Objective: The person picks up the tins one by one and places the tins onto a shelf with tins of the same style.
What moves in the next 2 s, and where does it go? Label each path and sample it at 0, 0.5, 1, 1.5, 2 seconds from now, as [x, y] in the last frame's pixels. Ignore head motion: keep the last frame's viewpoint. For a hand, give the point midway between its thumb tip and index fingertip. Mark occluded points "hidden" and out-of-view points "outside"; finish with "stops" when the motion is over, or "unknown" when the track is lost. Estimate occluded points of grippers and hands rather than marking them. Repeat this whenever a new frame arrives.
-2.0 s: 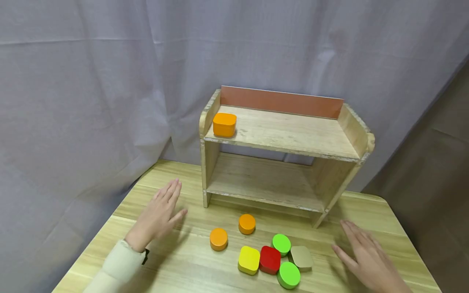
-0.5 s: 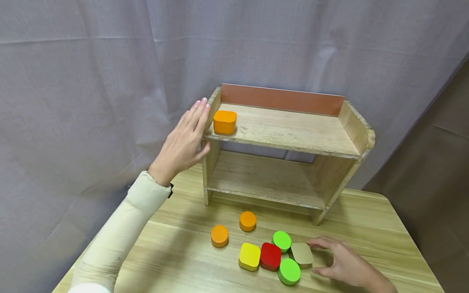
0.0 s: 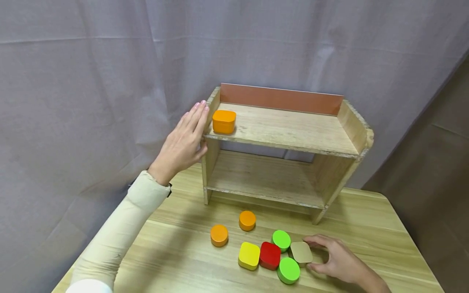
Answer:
gold square tin: [300, 253] [301, 253] [306, 250] [307, 236] [303, 214]
right hand: [311, 252] [312, 254] [317, 251] [319, 237] [316, 216]

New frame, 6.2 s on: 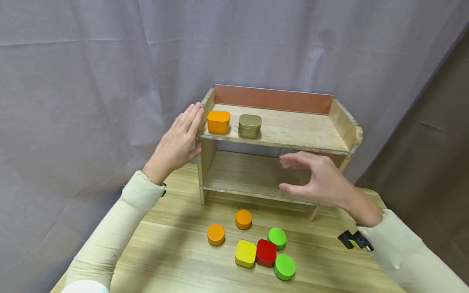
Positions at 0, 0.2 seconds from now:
right hand: [288, 174] [289, 191]

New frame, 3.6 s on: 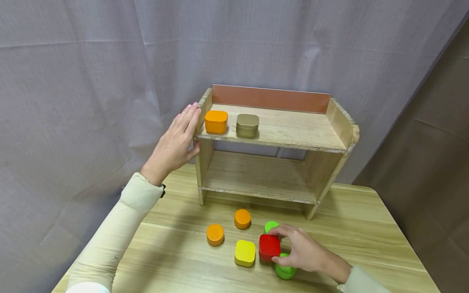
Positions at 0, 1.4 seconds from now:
red square tin: [270, 247] [285, 192]
right hand: [276, 245] [295, 189]

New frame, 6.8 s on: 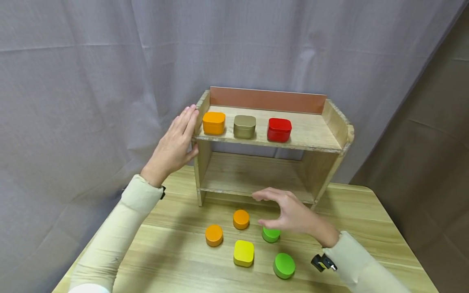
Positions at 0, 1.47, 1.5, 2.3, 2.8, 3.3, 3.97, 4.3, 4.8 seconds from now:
yellow square tin: [244, 253] [244, 253] [244, 253] [245, 252] [248, 248] [255, 238] [270, 216] [281, 207] [300, 190]
right hand: [262, 208] [254, 251] [254, 251] [254, 253] [258, 248] [265, 238] [280, 216] [292, 206] [312, 190]

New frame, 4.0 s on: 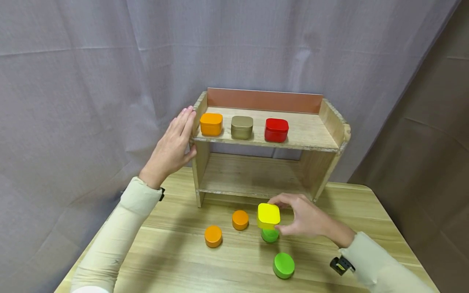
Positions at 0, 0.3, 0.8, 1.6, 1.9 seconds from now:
yellow square tin: [268, 216] [279, 207] [298, 190] [319, 151] [319, 141]
right hand: [279, 216] [291, 206] [310, 189] [329, 152] [331, 141]

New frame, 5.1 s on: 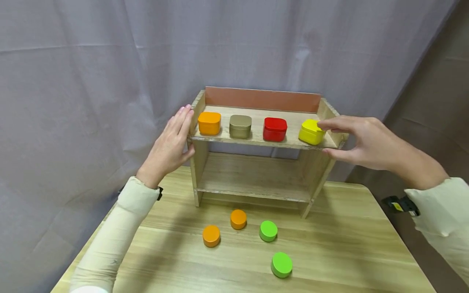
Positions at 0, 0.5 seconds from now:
right hand: [329, 142] [321, 131]

